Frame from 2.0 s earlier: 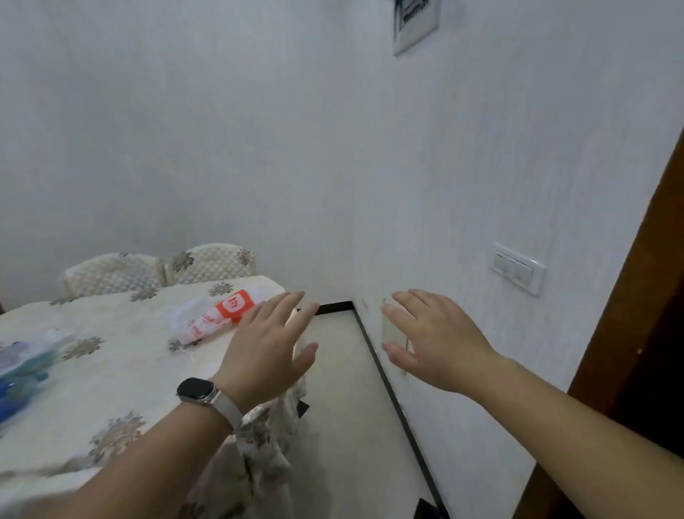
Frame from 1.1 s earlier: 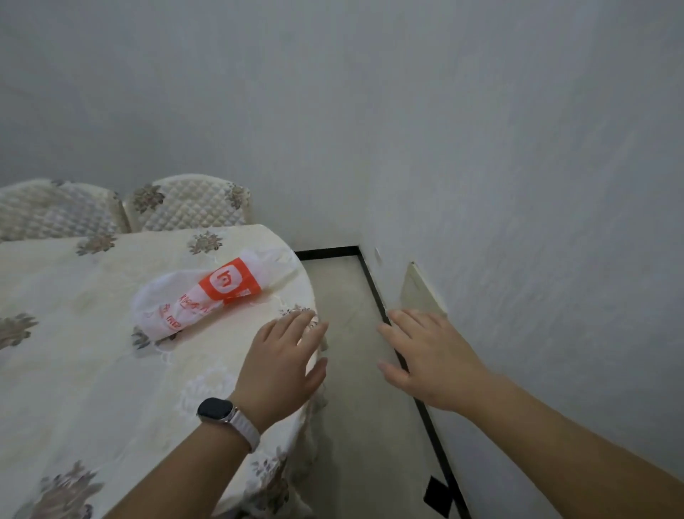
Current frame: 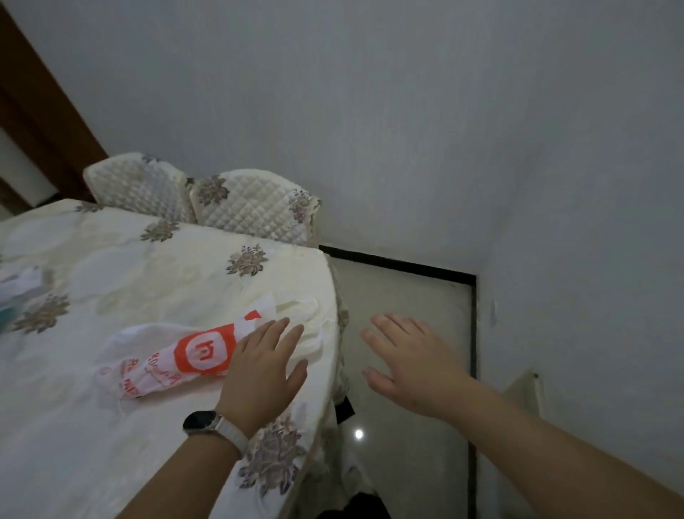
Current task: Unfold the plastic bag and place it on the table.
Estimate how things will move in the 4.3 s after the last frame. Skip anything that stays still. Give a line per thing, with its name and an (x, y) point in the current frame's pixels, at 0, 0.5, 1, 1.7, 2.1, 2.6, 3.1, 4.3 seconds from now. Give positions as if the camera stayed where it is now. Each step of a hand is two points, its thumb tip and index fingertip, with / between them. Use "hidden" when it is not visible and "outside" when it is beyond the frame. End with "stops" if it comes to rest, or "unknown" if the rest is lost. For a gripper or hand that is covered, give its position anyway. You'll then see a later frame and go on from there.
white plastic bag with red print: (190, 355) (190, 355) (214, 361) (221, 374) (223, 371) (217, 376) (243, 374) (250, 363)
left hand: (302, 362)/(296, 334) (271, 319)/(264, 310) (258, 341)/(259, 340) (254, 421)/(260, 432) (267, 363)/(256, 367) (250, 395)/(253, 389) (196, 382)/(189, 385) (208, 345)/(199, 375)
right hand: (367, 368)/(368, 337) (316, 302)/(313, 285) (279, 326)/(258, 314) (282, 295)/(281, 290) (302, 318)/(297, 310) (277, 303)/(276, 302) (250, 299)/(233, 282) (259, 259)/(272, 258)

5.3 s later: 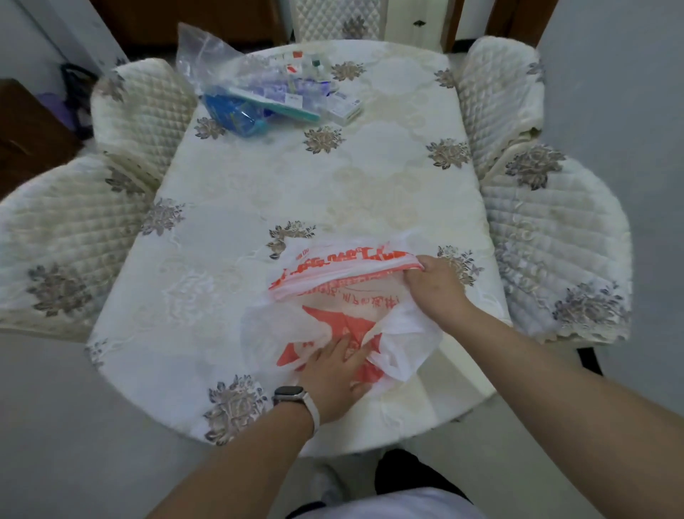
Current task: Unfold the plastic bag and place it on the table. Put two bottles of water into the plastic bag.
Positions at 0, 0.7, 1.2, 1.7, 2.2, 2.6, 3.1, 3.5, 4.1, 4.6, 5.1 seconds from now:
white plastic bag with red print: (344, 300) (341, 315) (290, 221) stops
left hand: (372, 379)/(371, 335) (325, 415)/(332, 370) (251, 422)/(251, 377) (82, 450)/(74, 407) outside outside outside outside outside outside (22, 15)/(33, 7)
right hand: (410, 269)/(401, 279) (391, 339)/(410, 294) (301, 396)/(309, 355) (152, 415)/(165, 368) outside outside outside outside outside outside (40, 17)/(60, 16)

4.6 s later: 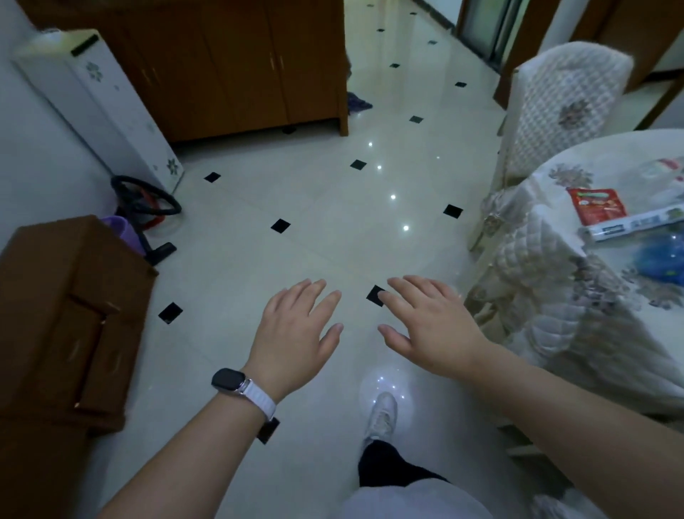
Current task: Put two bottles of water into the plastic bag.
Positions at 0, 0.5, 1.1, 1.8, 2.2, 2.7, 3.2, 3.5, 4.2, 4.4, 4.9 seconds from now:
clear bottle with red and green labels: (657, 171) (657, 171) (657, 171) (657, 171) (657, 171) (658, 175) (633, 176) (620, 175) (631, 154) (609, 174) (488, 243)
large light blue bottle: (660, 260) (660, 260) (660, 260) (660, 260) (660, 260) outside (678, 268) (676, 241) (616, 181) (570, 203) (378, 282)
left hand: (335, 325)/(331, 298) (410, 183)/(409, 166) (488, 127)/(496, 119) (588, 145)/(606, 142) (654, 158)/(664, 153) (670, 176)/(658, 165) (632, 170)/(632, 164) (614, 161)/(613, 162) (609, 140)/(641, 133) (585, 154)/(625, 153) (459, 218)/(496, 226)
right hand: (386, 325)/(390, 298) (450, 184)/(457, 174) (522, 143)/(537, 148) (618, 165)/(633, 187) outside (682, 232)/(664, 264) (646, 232)/(675, 271) (648, 210)/(670, 238) (592, 151)/(607, 173) (556, 169)/(559, 195) (391, 239)/(357, 269)

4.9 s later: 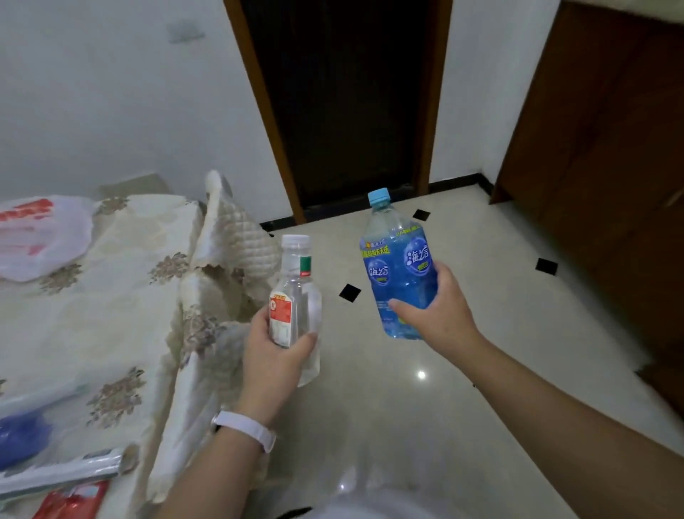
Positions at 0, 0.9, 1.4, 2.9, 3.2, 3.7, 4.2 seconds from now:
clear bottle with red and green labels: (294, 312) (325, 167) (306, 134) (168, 117) (139, 127) (104, 138) (38, 172)
large light blue bottle: (399, 268) (396, 153) (364, 132) (190, 102) (152, 114) (107, 130) (38, 158)
left hand: (314, 334)/(288, 306) (336, 180)/(322, 168) (315, 142)/(304, 136) (181, 120)/(169, 118) (150, 126)/(136, 128) (112, 135)/(101, 141) (46, 169)/(38, 177)
right hand: (389, 302)/(419, 263) (383, 164)/(403, 144) (356, 134)/(370, 122) (192, 98)/(191, 96) (159, 110)/(152, 107) (118, 126)/(105, 121) (53, 151)/(32, 149)

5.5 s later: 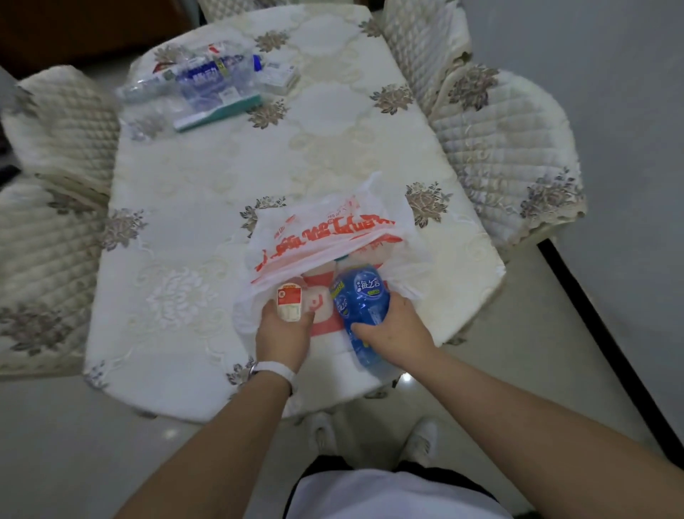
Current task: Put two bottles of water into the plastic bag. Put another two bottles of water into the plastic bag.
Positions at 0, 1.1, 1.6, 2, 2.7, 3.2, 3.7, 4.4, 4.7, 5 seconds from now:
clear bottle with red and green labels: (291, 300) (273, 303) (274, 297) (274, 297) (274, 297) hidden hidden hidden hidden hidden
large light blue bottle: (361, 303) (315, 298) (311, 286) (311, 286) (311, 286) hidden hidden hidden hidden hidden
left hand: (312, 308)/(291, 302) (272, 309)/(278, 334) (286, 343)/(278, 322) (270, 387)/(259, 356) (45, 478)/(34, 449) outside outside outside outside outside
right hand: (349, 331)/(367, 303) (307, 318)/(315, 289) (308, 311)/(319, 282) (311, 357)/(313, 321) (80, 457)/(89, 412) outside outside outside outside outside

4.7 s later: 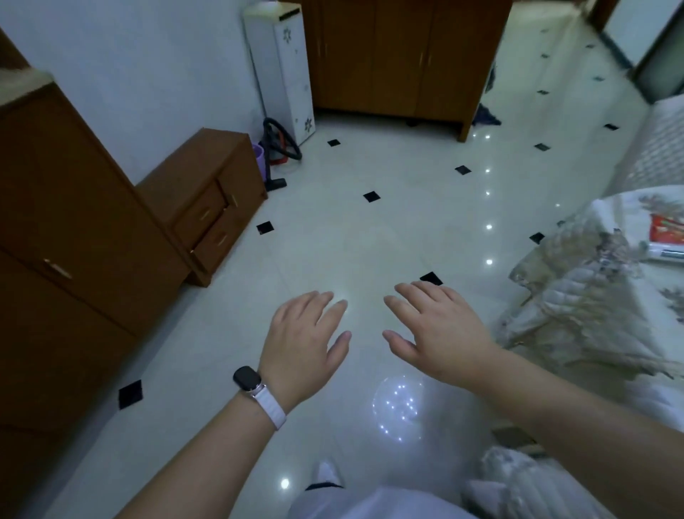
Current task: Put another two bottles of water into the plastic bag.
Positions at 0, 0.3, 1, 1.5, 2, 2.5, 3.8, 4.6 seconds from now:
left hand: (342, 332)/(338, 305) (351, 267)/(351, 247) (460, 146)/(462, 134) (521, 123)/(528, 117) (578, 115)/(590, 113) (661, 148)/(680, 149) outside outside
right hand: (391, 329)/(398, 302) (394, 278)/(406, 260) (491, 156)/(502, 154) (543, 138)/(557, 143) (598, 126)/(617, 140) outside outside outside

